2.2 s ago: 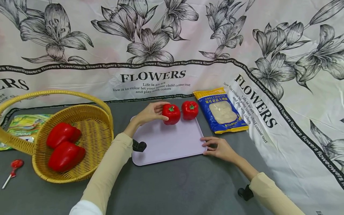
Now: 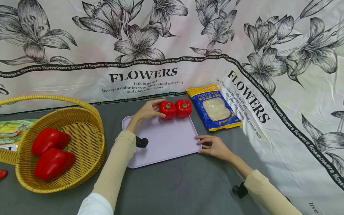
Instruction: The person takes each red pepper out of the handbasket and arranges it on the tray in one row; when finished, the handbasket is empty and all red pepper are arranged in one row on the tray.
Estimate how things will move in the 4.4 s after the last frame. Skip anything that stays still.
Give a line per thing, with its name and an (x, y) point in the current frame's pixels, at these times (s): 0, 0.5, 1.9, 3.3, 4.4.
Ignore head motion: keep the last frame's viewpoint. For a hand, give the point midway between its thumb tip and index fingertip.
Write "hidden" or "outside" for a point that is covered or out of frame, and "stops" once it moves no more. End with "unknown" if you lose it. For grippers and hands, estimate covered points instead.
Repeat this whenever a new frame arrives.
left hand: (168, 107) (168, 109) (170, 108) (155, 104) (140, 123)

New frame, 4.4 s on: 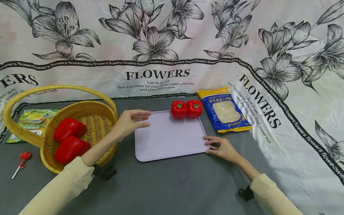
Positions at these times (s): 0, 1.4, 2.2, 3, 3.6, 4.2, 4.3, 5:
red bell pepper: (71, 150) (71, 150) (71, 150) (75, 149) (83, 149) (94, 148) (94, 148) (97, 146)
left hand: (153, 119) (109, 135) (84, 140) (81, 143) (93, 145) (104, 147) (104, 146) (101, 146)

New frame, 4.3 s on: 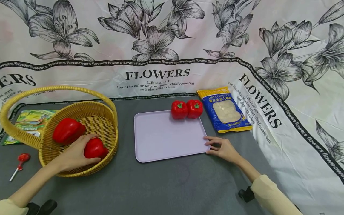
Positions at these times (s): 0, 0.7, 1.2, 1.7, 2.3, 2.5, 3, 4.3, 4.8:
red bell pepper: (94, 149) (97, 148) (97, 148) (100, 145) (96, 148) (95, 147) (98, 144) (89, 145) (83, 144)
left hand: (104, 147) (100, 147) (105, 144) (107, 142) (104, 145) (103, 145) (107, 141) (97, 142) (90, 139)

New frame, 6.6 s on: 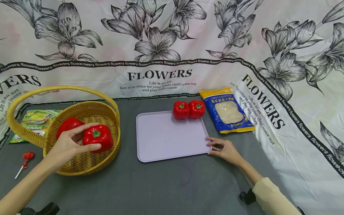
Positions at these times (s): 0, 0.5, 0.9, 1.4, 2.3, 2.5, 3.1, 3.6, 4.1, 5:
red bell pepper: (98, 139) (104, 137) (109, 136) (119, 134) (136, 127) (140, 126) (148, 120) (163, 117) (162, 114) (162, 111)
left hand: (103, 132) (109, 130) (115, 132) (125, 130) (142, 124) (145, 122) (154, 117) (169, 114) (169, 111) (168, 108)

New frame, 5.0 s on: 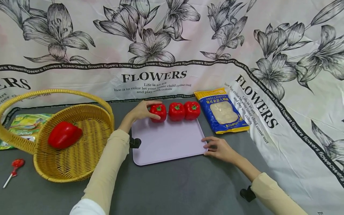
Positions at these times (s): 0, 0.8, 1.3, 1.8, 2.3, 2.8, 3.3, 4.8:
left hand: (164, 110) (161, 110) (161, 111) (162, 110) (162, 110) (161, 110) (156, 104) (138, 128)

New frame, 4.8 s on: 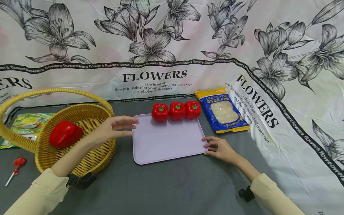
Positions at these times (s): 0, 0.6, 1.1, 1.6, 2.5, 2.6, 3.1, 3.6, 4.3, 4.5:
red bell pepper: (66, 134) (66, 134) (66, 134) (66, 134) (69, 135) (72, 136) (76, 135) (77, 133) (88, 133) (87, 134)
left hand: (138, 127) (119, 133) (95, 129) (75, 123) (77, 128) (80, 130) (79, 128) (80, 129) (93, 133) (93, 133)

